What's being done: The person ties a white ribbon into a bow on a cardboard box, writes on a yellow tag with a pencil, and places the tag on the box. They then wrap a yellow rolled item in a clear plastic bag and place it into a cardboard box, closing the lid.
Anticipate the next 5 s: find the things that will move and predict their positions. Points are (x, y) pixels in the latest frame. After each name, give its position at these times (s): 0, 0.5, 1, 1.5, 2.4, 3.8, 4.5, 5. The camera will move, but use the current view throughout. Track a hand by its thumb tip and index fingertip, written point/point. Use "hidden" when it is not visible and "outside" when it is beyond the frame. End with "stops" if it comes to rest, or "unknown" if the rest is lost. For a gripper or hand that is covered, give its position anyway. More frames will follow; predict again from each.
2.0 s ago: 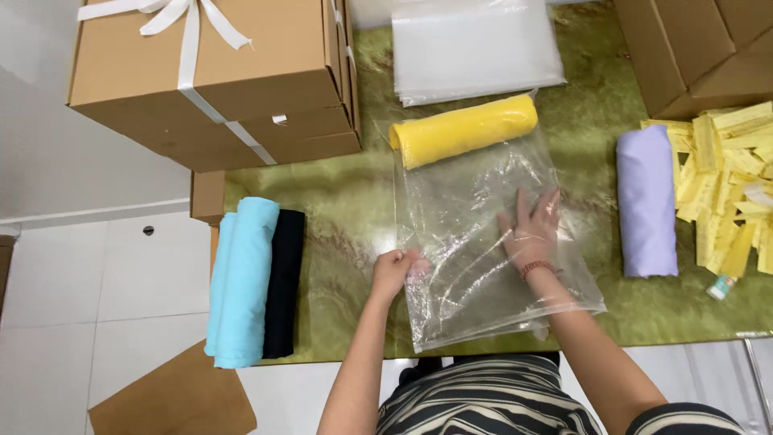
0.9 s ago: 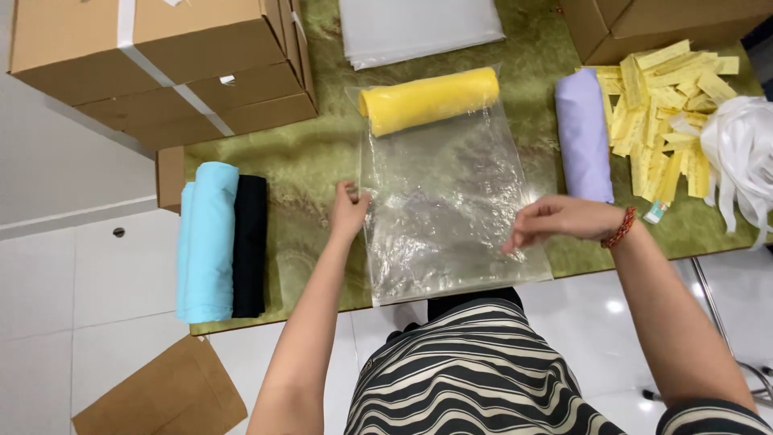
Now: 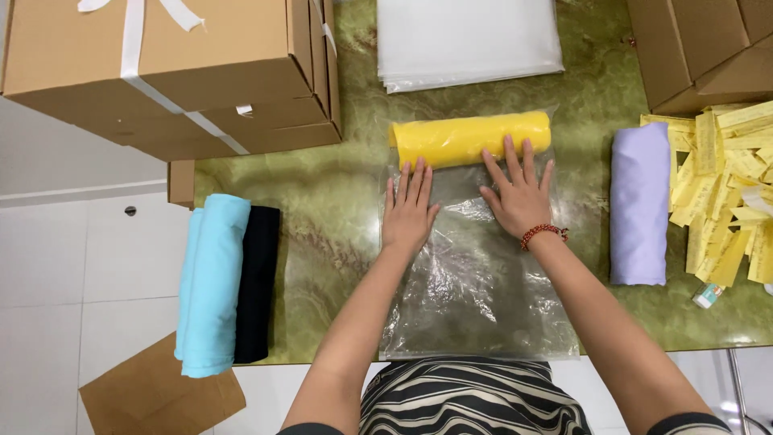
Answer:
clear plastic zip bag: (473, 239) (469, 210) (471, 216) (473, 219) (466, 229) (475, 235) (474, 234) (476, 228)
yellow rolled cloth: (471, 138) (472, 114) (474, 125) stops
left hand: (439, 203)/(430, 167) (441, 182)/(430, 147) (440, 198)/(431, 169) (433, 208)/(418, 174) (381, 284)/(379, 257) (372, 309)/(379, 302) (386, 305)/(384, 303) (386, 305)/(382, 305)
right hand: (481, 185)/(482, 150) (474, 162)/(479, 129) (450, 189)/(454, 166) (521, 187)/(532, 164) (531, 285)/(547, 258) (387, 331)/(393, 323) (386, 302)/(391, 300) (385, 302)/(389, 297)

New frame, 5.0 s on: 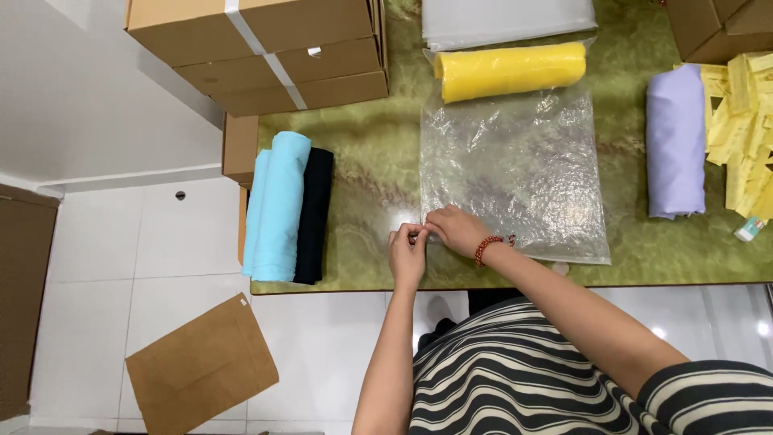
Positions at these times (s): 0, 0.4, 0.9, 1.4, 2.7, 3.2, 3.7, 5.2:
clear plastic zip bag: (511, 157) (511, 156) (523, 149) (523, 150) (500, 157) (499, 152) (513, 29) (508, 143)
yellow rolled cloth: (511, 71) (511, 71) (505, 70) (504, 70) (505, 72) (504, 67) (504, 30) (506, 108)
left hand: (426, 231)/(422, 231) (424, 229)/(420, 230) (454, 218)/(449, 219) (468, 235)/(463, 230) (409, 161)/(407, 156) (413, 139)/(411, 141) outside/(418, 6) (418, 185)/(420, 188)
right hand: (425, 225)/(429, 225) (467, 239)/(469, 237) (537, 237)/(543, 237) (519, 237)/(522, 234) (584, 155)/(588, 150) (586, 143)/(589, 147) outside (595, 178)/(594, 183)

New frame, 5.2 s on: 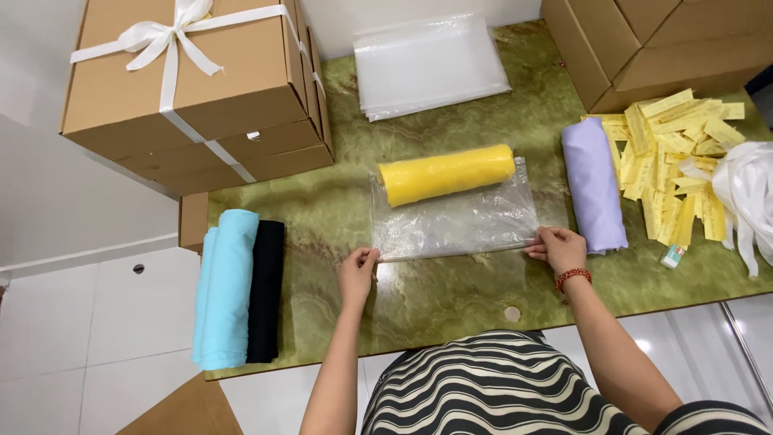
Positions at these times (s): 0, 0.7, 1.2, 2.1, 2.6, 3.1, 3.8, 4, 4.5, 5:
clear plastic zip bag: (452, 208) (456, 230) (454, 247) (497, 237) stops
yellow rolled cloth: (447, 174) (452, 194) (449, 211) (442, 214) stops
brown cardboard mailer box: hidden hidden hidden outside outside outside outside outside (468, 43) (462, 107)
left hand: (375, 252)/(377, 254) (379, 275)/(378, 278) (376, 296)/(370, 291) (746, 39)/outside outside outside outside (414, 9)/outside (363, 126)/(364, 58) (370, 169)/(379, 109)
right hand: (537, 230)/(537, 233) (547, 260)/(551, 260) (540, 274)/(549, 265) outside outside outside (715, 26)/(685, 23) (632, 46)/(592, 45) (578, 137)/(548, 129) (596, 129)/(575, 122)

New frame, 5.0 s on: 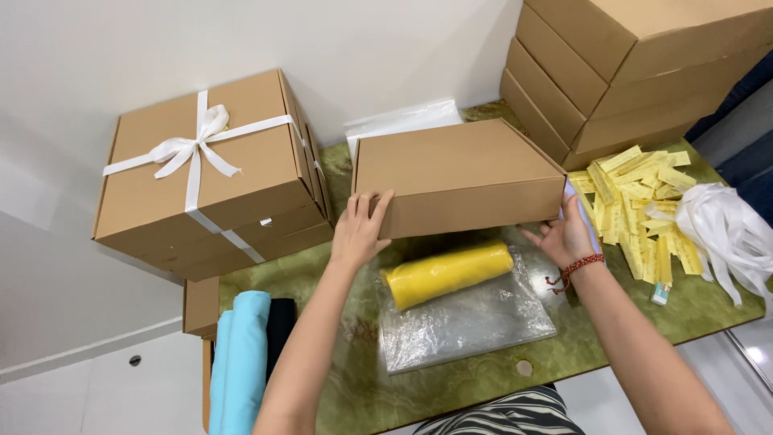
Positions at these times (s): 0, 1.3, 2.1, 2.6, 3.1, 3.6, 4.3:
yellow rolled cloth: (448, 273) (448, 273) (448, 273) (449, 272) (463, 282) (466, 287) (464, 289)
left hand: (384, 241)/(390, 191) (349, 82)/(353, 28) (360, 245)/(355, 239) (386, 307)/(384, 306) (392, 340)/(393, 348) (386, 328)/(380, 329) (406, 296)/(404, 301)
right hand: (576, 191)/(556, 185) (539, 204)/(535, 190) (539, 245)/(545, 247) (527, 289)/(530, 292) (554, 319)/(551, 320) (550, 294)/(555, 293) (514, 274)/(519, 281)

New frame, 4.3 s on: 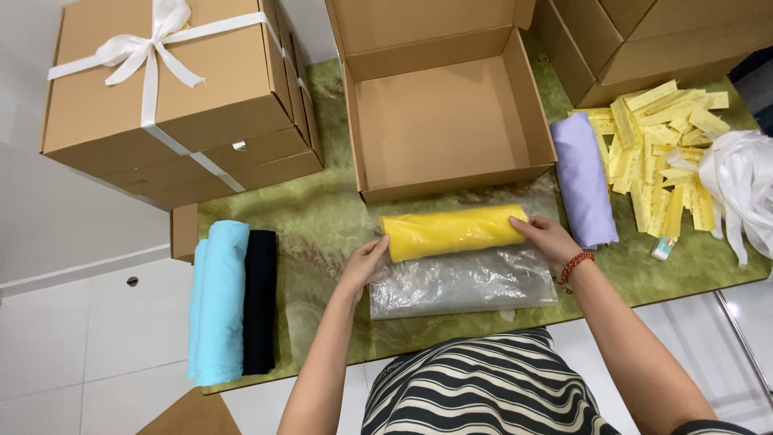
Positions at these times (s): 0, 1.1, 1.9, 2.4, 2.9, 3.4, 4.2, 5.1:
clear plastic zip bag: (460, 261) (449, 128) (447, 138) (447, 138) hidden hidden hidden hidden
yellow rolled cloth: (454, 232) (449, 99) (444, 110) (444, 110) hidden hidden hidden hidden
brown cardboard mailer box: (444, 109) (444, 109) (449, 98) (458, 102) (458, 134) (450, 143) (448, 165) (452, 163)
left hand: (390, 235)/(389, 240) (392, 90)/(387, 103) (361, 166)/(360, 144) (352, 175)/(340, 155) (339, 193)/(343, 188) (337, 188)/(338, 184) (361, 168)/(350, 173) (346, 138)/(337, 118)
right hand: (509, 219)/(514, 226) (497, 78)/(504, 87) outside (565, 47)/(556, 46) (576, 159)/(587, 142) (569, 211)/(550, 184) (535, 162)/(541, 156) (549, 100)/(547, 102)

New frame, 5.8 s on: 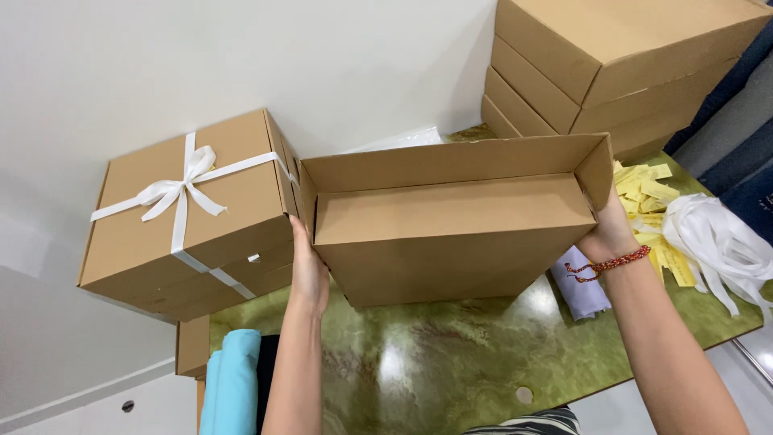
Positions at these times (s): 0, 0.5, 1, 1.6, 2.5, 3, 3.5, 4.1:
brown cardboard mailer box: (449, 227) (440, 226) (444, 222) (443, 236) (446, 246) (446, 259) (442, 241) (438, 248)
left hand: (288, 192)/(310, 198) (278, 194)/(300, 182) (290, 207)/(297, 198) (270, 220)/(311, 206) (314, 276)/(302, 252) (307, 288)/(291, 245) (311, 285)/(292, 244) (333, 309)/(335, 295)
right hand: (602, 154)/(553, 154) (599, 154)/(557, 152) (586, 149)/(548, 146) (597, 153)/(554, 165) (598, 195)/(586, 229) (592, 222)/(566, 205) (565, 213)/(549, 206) (531, 209)/(531, 218)

